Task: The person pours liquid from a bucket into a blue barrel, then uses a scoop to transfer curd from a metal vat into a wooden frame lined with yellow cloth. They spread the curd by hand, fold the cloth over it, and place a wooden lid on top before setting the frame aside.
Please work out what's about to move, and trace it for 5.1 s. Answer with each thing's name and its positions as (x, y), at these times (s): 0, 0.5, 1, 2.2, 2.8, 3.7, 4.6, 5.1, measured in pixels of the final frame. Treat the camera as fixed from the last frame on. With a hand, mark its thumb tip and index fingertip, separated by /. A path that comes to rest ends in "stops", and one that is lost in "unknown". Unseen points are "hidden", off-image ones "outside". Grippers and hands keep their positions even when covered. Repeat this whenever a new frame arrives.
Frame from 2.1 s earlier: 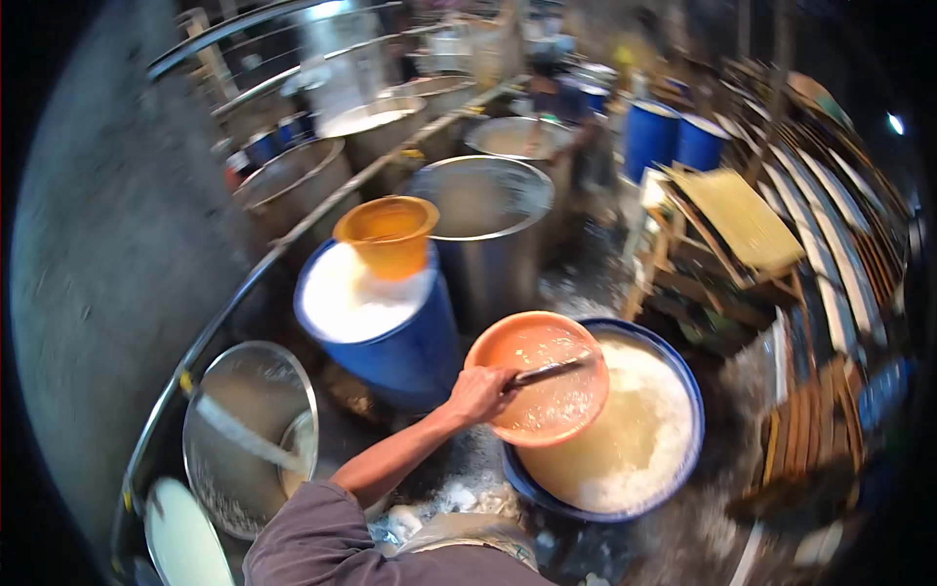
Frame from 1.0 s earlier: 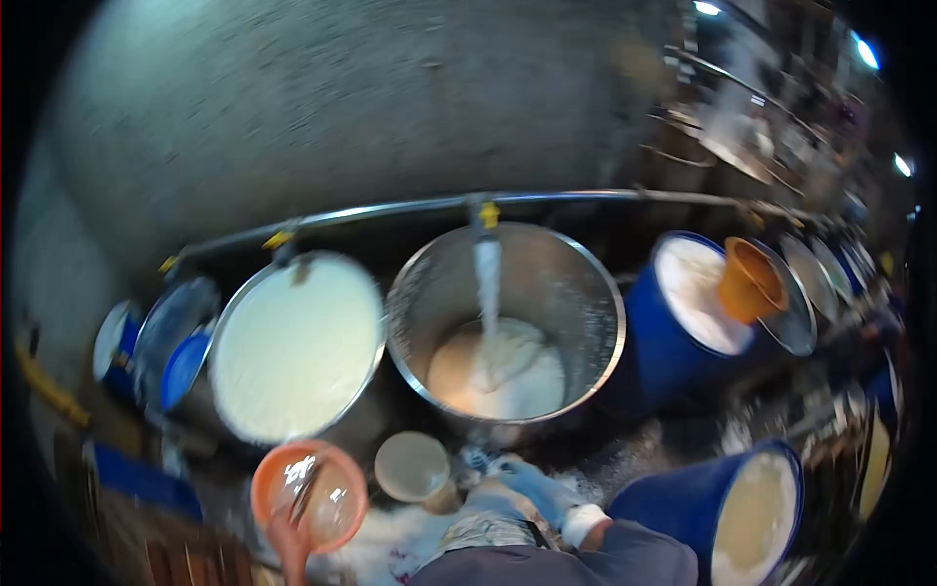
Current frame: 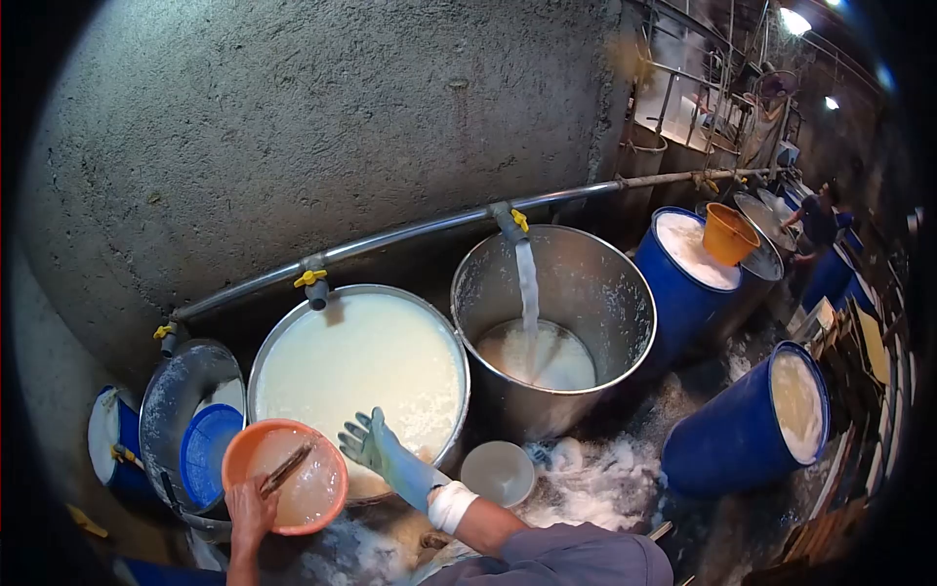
orange plastic bucket with wooden handle: (286, 476) (283, 446) (288, 435) (222, 413) (186, 367) (200, 318) (227, 295) (229, 322)
left hand: (278, 492)/(267, 480) (269, 458)/(263, 445) (274, 445)/(269, 431) (210, 421)/(206, 406) (173, 373)/(171, 362) (184, 320)/(184, 311) (223, 285)/(219, 287) (235, 325)/(233, 327)
right hand: (369, 409)/(350, 418) (360, 403)/(340, 408) (372, 391)/(353, 395) (331, 389)/(308, 387) (265, 371)/(267, 365) (288, 312)/(270, 318) (304, 316)/(287, 323) (328, 325)/(319, 330)

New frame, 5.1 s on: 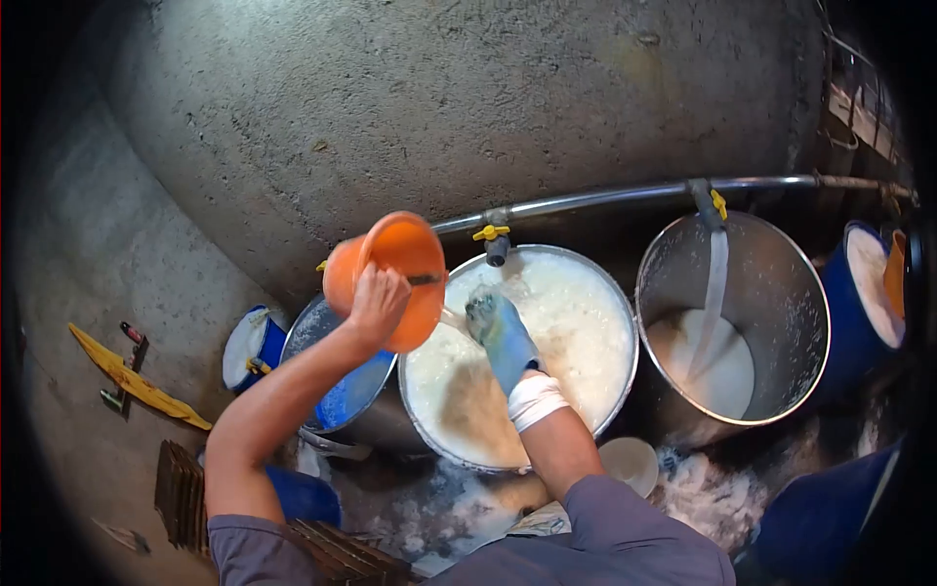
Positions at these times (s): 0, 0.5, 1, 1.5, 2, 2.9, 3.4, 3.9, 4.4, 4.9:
orange plastic bucket with wooden handle: (387, 281) (383, 504) (411, 550) (386, 460) (604, 416) hidden hidden hidden hidden hidden
left hand: (393, 285)/(390, 286) (382, 505)/(373, 510) (402, 551)/(395, 558) (376, 483)/(369, 478) (609, 457)/(600, 442) unknown
right hand: (499, 295)/(488, 299) (583, 332)/(578, 337) (487, 248)/(476, 242) (658, 478)/(666, 475) outside outside outside outside unknown

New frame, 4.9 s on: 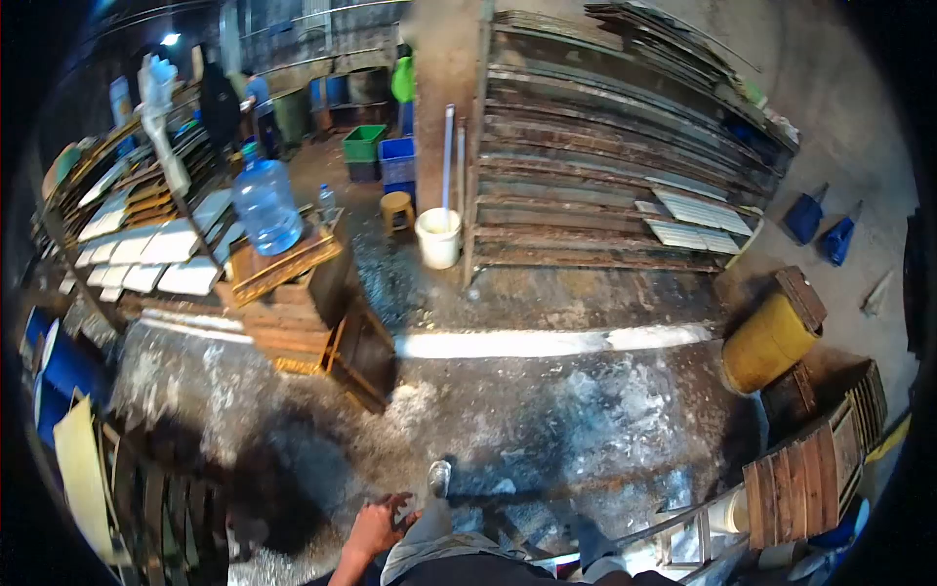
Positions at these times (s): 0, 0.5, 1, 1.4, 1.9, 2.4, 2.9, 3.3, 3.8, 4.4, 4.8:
left hand: (420, 511)/(407, 494) (509, 355)/(504, 350) (554, 340)/(550, 349) (610, 322)/(604, 332) (700, 313)/(694, 317) unknown
right hand: (568, 508)/(566, 514) (571, 493)/(565, 498) (625, 469)/(617, 474) (699, 426)/(694, 431) (720, 421)/(713, 424) unknown

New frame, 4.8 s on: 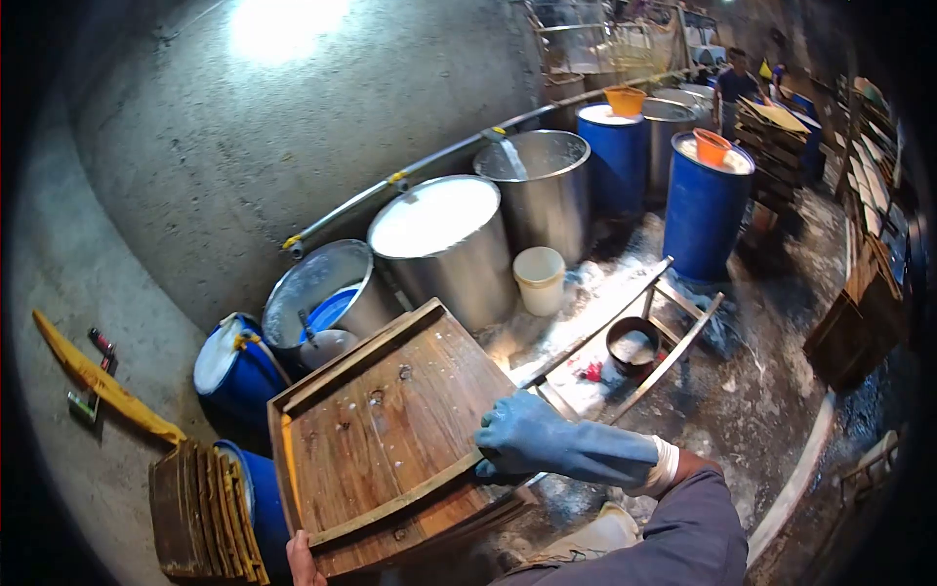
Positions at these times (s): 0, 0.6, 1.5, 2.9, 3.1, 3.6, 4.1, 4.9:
light brown wooden lid with two battens: (398, 432) (576, 347) (621, 346) (619, 354) stops
yellow woven mat: hidden hidden hidden (366, 492) (366, 492) (366, 492) (383, 456) (400, 448)
yellow lining cloth: (288, 447) (288, 447) (288, 447) (326, 444) (335, 435) (420, 416) stops
left hand: (310, 527)/(321, 526) (529, 376)/(527, 381) (612, 362)/(606, 368) (332, 478)/(316, 466) (334, 467)/(326, 460) (310, 550)/(313, 552) (296, 427)/(295, 424) (287, 399)/(276, 399)
right hand: (490, 457)/(500, 438) (654, 348)/(656, 340) (653, 366)/(655, 363) (405, 432)/(393, 426) (408, 410)/(407, 406) (543, 444)/(544, 446) (489, 452)/(498, 436) (482, 456)/(493, 440)

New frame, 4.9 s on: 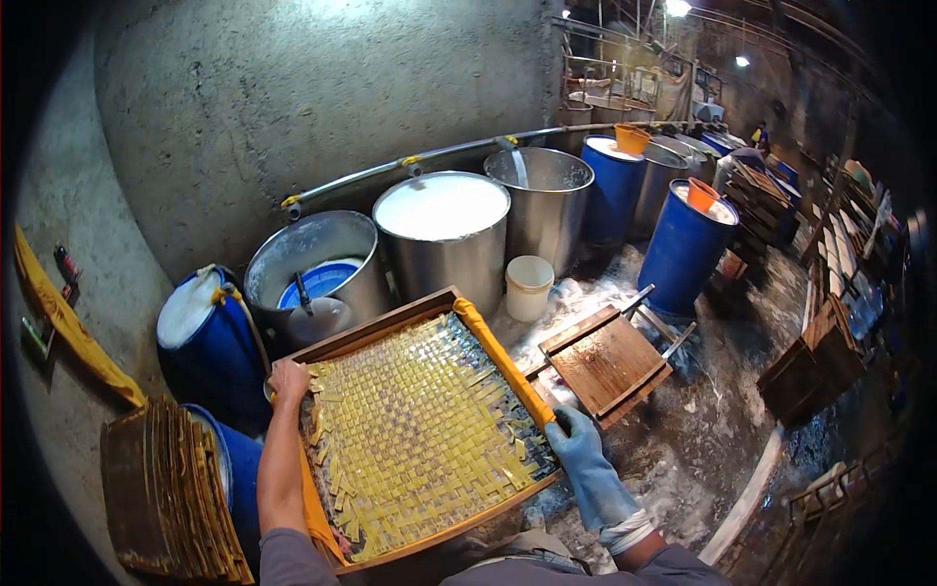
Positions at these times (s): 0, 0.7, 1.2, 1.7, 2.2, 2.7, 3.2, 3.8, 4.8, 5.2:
yellow woven mat: (417, 428) (406, 415) (504, 247) (603, 362) stops
yellow lining cloth: (505, 366) (505, 366) (505, 366) (505, 366) (505, 366) (399, 433) (420, 462) (401, 449) (328, 301) (359, 344)
left hand: (304, 363)/(288, 361) (329, 376)/(327, 379) (610, 138)/(604, 152) (587, 339)/(570, 327) (392, 424)/(381, 409) (299, 424)/(297, 409) (300, 506)/(294, 506) outside/(345, 583) (200, 298)/(199, 294) (293, 436)/(307, 445)
right hand: (549, 424)/(557, 410) (571, 419)/(569, 407) (654, 447)/(655, 447) (656, 476)/(656, 482) (548, 375)/(542, 362) (461, 334)/(462, 336) (575, 374)/(566, 366) (596, 443)/(592, 433) (451, 170)/(447, 166) (471, 316)/(470, 306)

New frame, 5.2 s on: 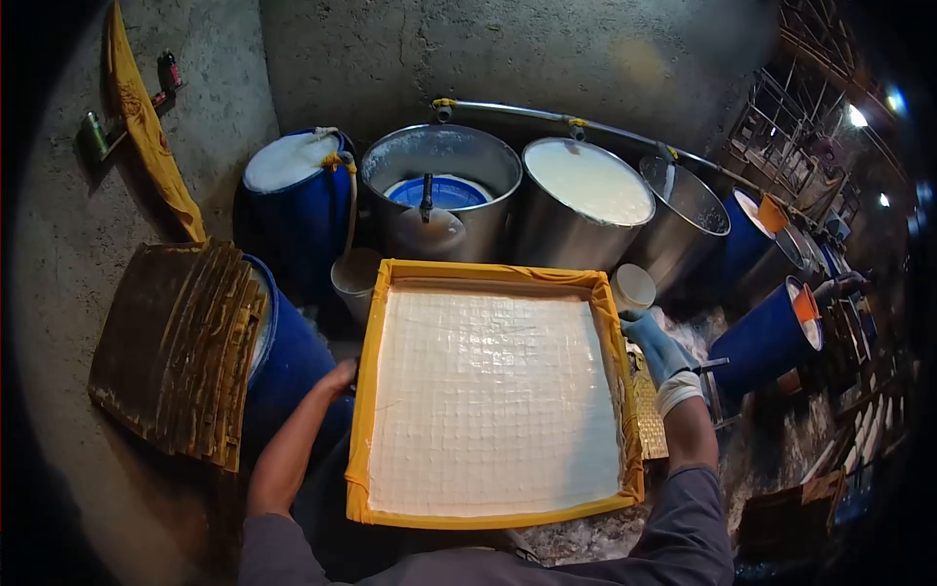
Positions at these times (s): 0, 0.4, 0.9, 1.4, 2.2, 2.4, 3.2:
yellow lining cloth: (490, 286) (342, 379) (522, 282) (538, 271) (477, 281) stops
dark brown board with yellowed battens: (143, 328) (143, 328) (143, 328) (143, 328) (143, 328) (143, 328) (208, 416)
left hand: (370, 348)/(377, 360) (287, 330)/(291, 332) (409, 292)/(408, 284) (524, 242)/(522, 237) (247, 458)/(246, 451) (166, 457)/(181, 448) (142, 523)/(131, 515)
right hand: (612, 315)/(612, 303) (625, 310)/(624, 292) (616, 355)/(616, 340) (634, 457)/(630, 441) (678, 440)/(681, 427) (665, 415)/(671, 396) (284, 424)/(288, 425)

